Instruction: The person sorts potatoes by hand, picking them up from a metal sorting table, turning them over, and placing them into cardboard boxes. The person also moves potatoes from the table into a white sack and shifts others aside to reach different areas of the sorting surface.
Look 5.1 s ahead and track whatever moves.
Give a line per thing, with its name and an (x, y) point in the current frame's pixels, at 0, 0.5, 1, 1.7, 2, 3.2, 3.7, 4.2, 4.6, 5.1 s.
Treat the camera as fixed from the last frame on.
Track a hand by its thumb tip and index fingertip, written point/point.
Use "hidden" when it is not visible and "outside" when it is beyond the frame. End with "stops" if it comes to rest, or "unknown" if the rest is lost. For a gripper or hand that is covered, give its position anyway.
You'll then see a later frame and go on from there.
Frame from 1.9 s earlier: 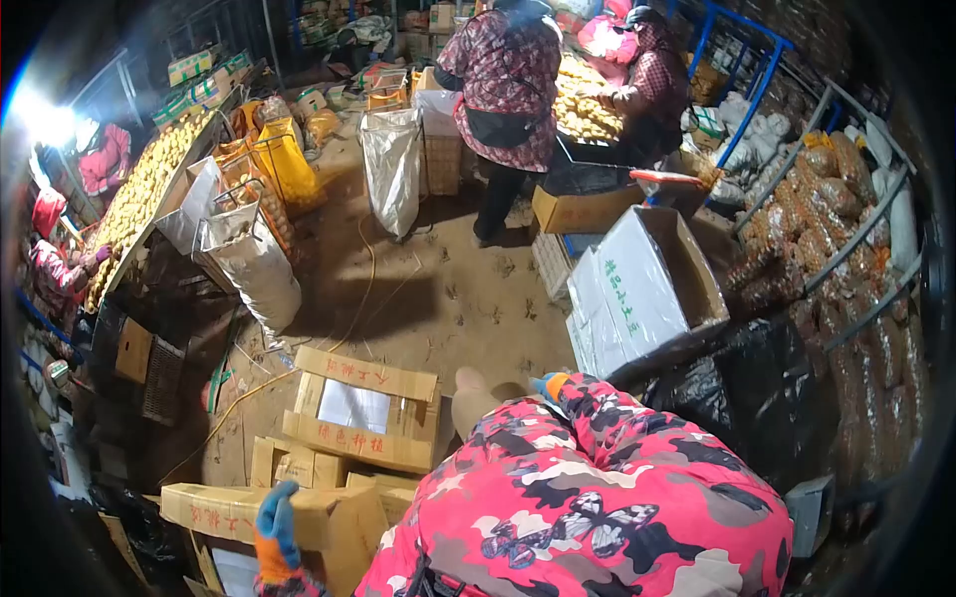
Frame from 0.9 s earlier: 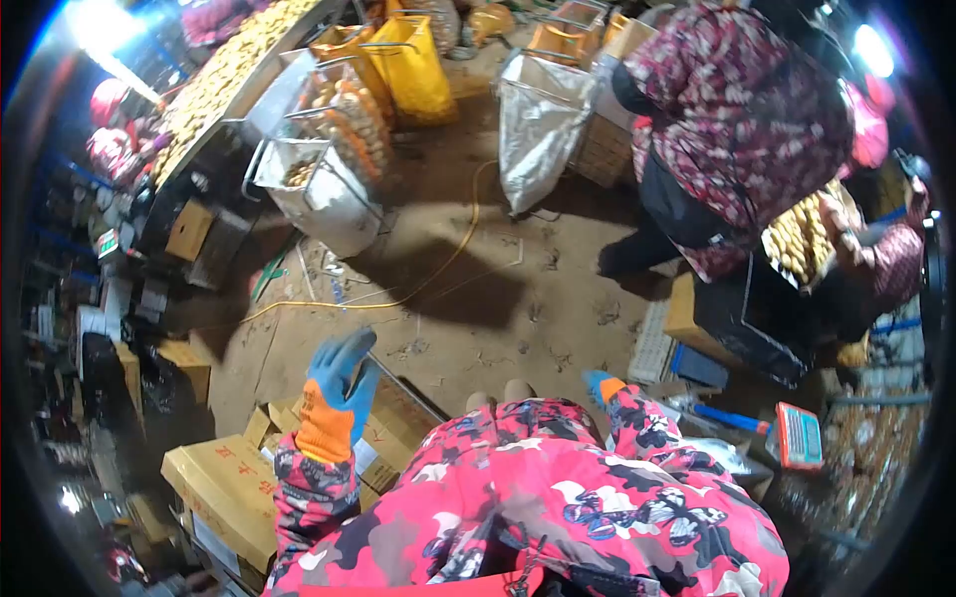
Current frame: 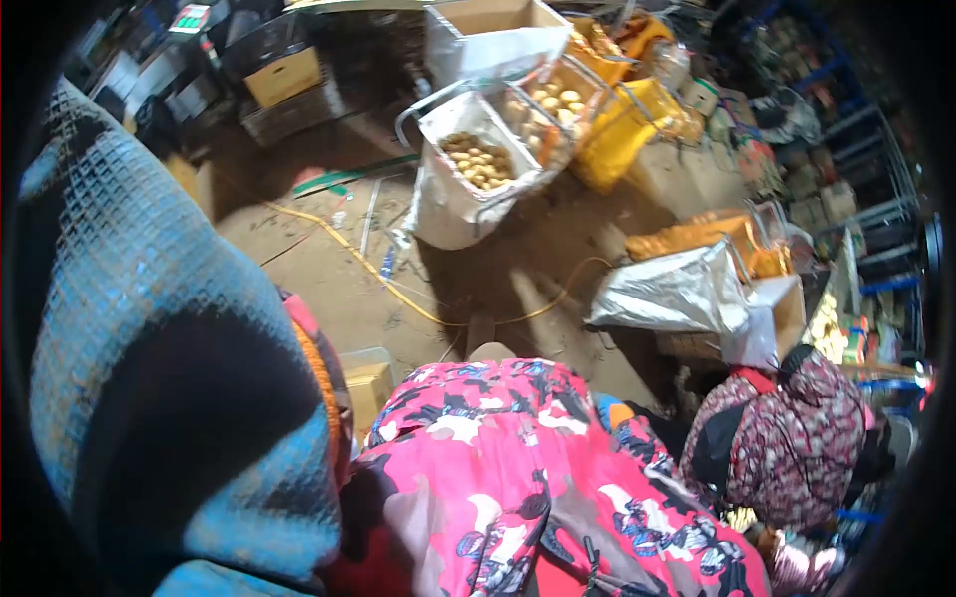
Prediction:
white sack on a metal frame: (466, 172) (466, 172) (477, 186) (466, 179) (439, 161) hidden hidden hidden hidden hidden
left hand: (186, 325)/(132, 287) (301, 47)/(303, 8) (250, 241)/(251, 246) (244, 146)/(245, 155) (246, 118)/(246, 130) outside outside (335, 1)/outside stops
right hand: (589, 403)/(587, 396) (550, 195)/(560, 193) (458, 187)/(457, 175) (434, 148)/(445, 155) (407, 135)/(418, 141) outside outside outside outside (361, 6)/outside

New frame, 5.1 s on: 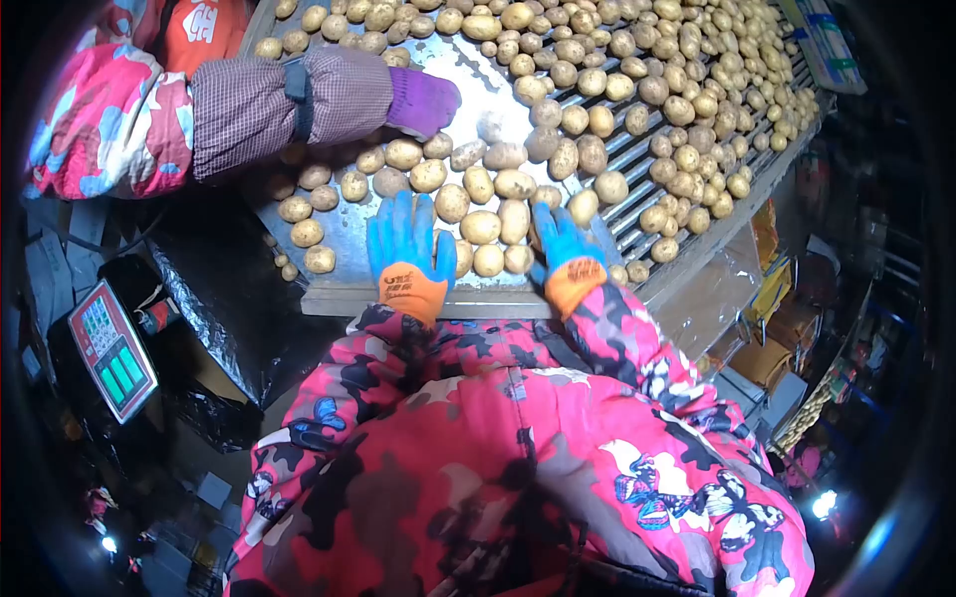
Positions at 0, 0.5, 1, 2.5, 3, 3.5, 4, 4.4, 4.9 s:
large oval potato: (568, 242) (592, 240) (594, 267) (623, 240) (645, 281) hidden hidden hidden hidden
round yellow potato: hidden hidden (725, 206) (725, 206) (725, 206) (725, 206) (694, 205) (695, 210) hidden
left hand: (442, 237)/(427, 200) (467, 245)/(466, 207) (618, 305)/(648, 255) (463, 264)/(470, 263) (446, 269)/(452, 251) (470, 267)/(463, 267) (468, 275)/(464, 274) (469, 273)/(466, 262) (465, 289)/(468, 272)
right hand: (533, 259)/(542, 208) (692, 252)/(625, 225) (700, 280)/(650, 252) (707, 273)/(668, 246) (728, 305)/(710, 287) (771, 257)/(764, 253) (682, 209)/(697, 189) (688, 182)/(677, 172) (552, 222)/(577, 181)

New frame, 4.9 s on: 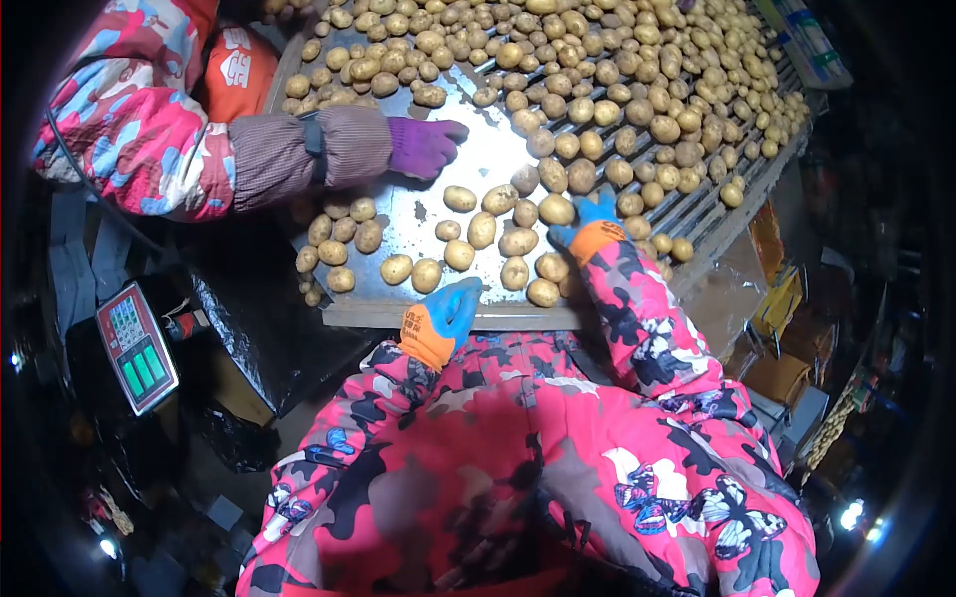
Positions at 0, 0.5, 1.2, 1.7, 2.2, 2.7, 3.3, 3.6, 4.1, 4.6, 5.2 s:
round yellow potato: (556, 210) (509, 205) (686, 343) hidden hidden hidden hidden hidden hidden hidden hidden
brown potato: hidden hidden hidden hidden hidden hidden (505, 205) (706, 314) hidden hidden hidden
small oval potato: hidden hidden hidden hidden hidden hidden hidden hidden (567, 226) (567, 226) (681, 318)
left hand: (469, 299)/(473, 286) (544, 319)/(548, 308) (463, 297)/(473, 303) (457, 290)/(472, 308) (449, 285)/(465, 306) (448, 284)/(466, 307) (457, 289)/(469, 306) (460, 292)/(472, 304) (372, 257)/(355, 240) (382, 244)/(346, 234) (581, 325)/(601, 304)
right hand: (549, 239)/(571, 201) (528, 230)/(536, 188) (716, 321)/(714, 317) (659, 272)/(663, 216) (648, 129)/(648, 98) (631, 137)/(632, 101) (498, 221)/(500, 179) (727, 277)/(705, 275) (686, 261)/(708, 240) (586, 267)/(600, 229) (699, 314)/(677, 302)

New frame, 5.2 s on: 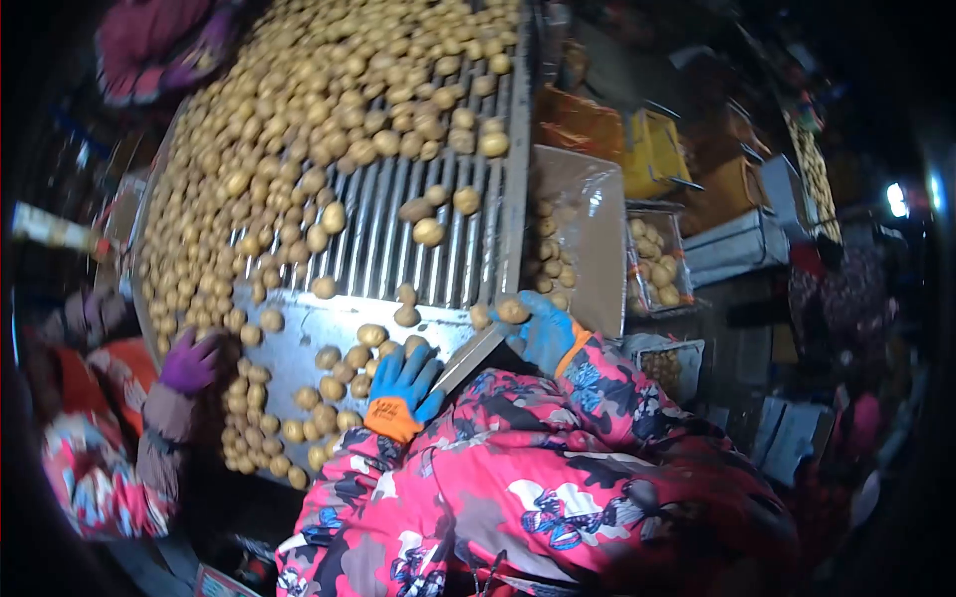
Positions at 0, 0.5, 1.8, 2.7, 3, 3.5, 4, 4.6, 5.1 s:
blemished yellow potato: hidden hidden hidden hidden hidden hidden (369, 273) (350, 441) (349, 445)
left hand: (438, 393)/(438, 365) (353, 436)/(348, 422) (330, 452)/(364, 458) (326, 447)/(360, 455) (327, 446)/(361, 455) (323, 447)/(359, 453) (324, 447)/(359, 451) (342, 443)/(354, 418) (330, 438)/(347, 413)
right hand: (529, 288)/(505, 295) (516, 195)/(528, 161) (364, 149)/(356, 143) (302, 164)/(284, 156) (342, 297)/(315, 287) (283, 229)/(280, 201) (371, 285)/(360, 247) (345, 431)/(337, 400) (324, 309)/(343, 278)

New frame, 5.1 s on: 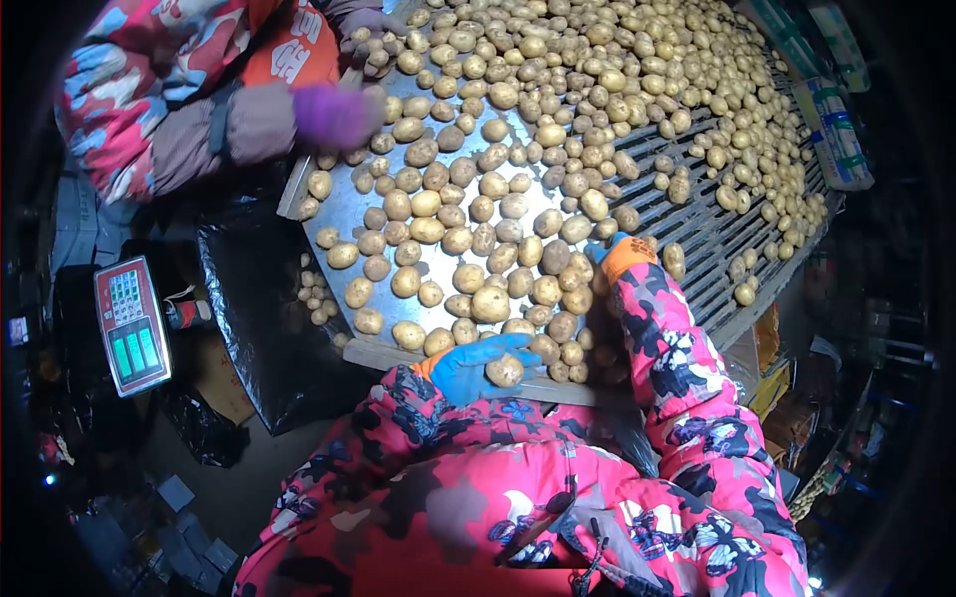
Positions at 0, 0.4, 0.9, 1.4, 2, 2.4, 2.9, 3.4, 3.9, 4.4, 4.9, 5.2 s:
blemished yellow potato: (505, 370) (534, 366) (573, 367) (605, 376) (677, 428) (751, 399) hidden hidden hidden hidden hidden hidden
small brown potato: hidden (534, 337) (589, 401) (610, 408) (663, 453) hidden hidden hidden hidden hidden hidden hidden
large round potato: (490, 304) (490, 304) (502, 297) (512, 291) (609, 310) (609, 310) (609, 310) hidden hidden hidden hidden hidden
oblong potato: hidden hidden hidden hidden hidden (670, 352) (670, 352) (670, 352) (642, 351) (583, 350) stops
left hand: (503, 350)/(528, 344) (535, 326)/(560, 332) (514, 327)/(519, 288) (534, 263)/(567, 270) (695, 388)/(688, 386) (581, 336)/(578, 339) (476, 349)/(489, 360) (469, 341)/(482, 359) (460, 346)/(478, 363) (562, 408)/(579, 389) (466, 337)/(471, 311) (469, 328)/(470, 301)
right hand: (586, 250)/(613, 247) (550, 354)/(554, 322) (597, 346)/(554, 344) (627, 357)/(587, 356) (695, 428)/(678, 412) (771, 408)/(761, 392) (618, 331)/(641, 314) (693, 379)/(698, 364) (645, 320)/(645, 308) (704, 317)/(684, 312) (685, 323)/(686, 322) (607, 284)/(610, 260)

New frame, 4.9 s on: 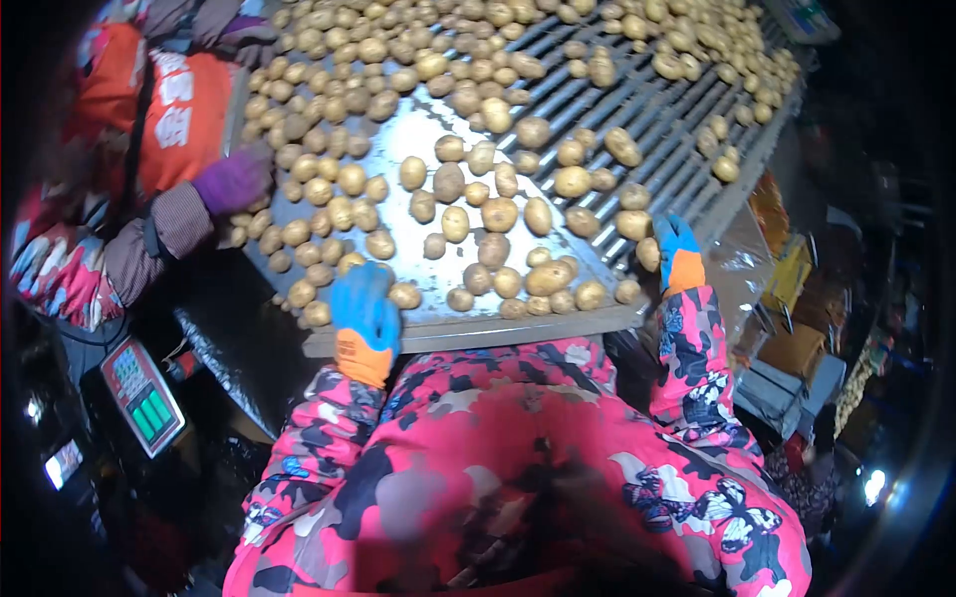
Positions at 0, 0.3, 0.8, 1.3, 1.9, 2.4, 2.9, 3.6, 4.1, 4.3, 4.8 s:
yellow potato: hidden hidden (577, 177) (673, 264) hidden hidden hidden hidden hidden hidden hidden
left hand: (391, 303)/(387, 274) (391, 292)/(384, 265) (389, 296)/(383, 272) (507, 319)/(522, 293) (411, 299)/(399, 265) (407, 298)/(390, 266) (402, 294)/(390, 266) (394, 292)/(385, 264) stops
right hand: (657, 217)/(660, 216) (522, 198)/(520, 170) (597, 162)/(553, 157) (701, 256)/(674, 247) (639, 215)/(622, 225) (627, 239)/(613, 235) (591, 196)/(580, 187) (541, 249)/(555, 202) (496, 259)/(509, 238) (521, 218)/(527, 192) (492, 278)/(505, 285)

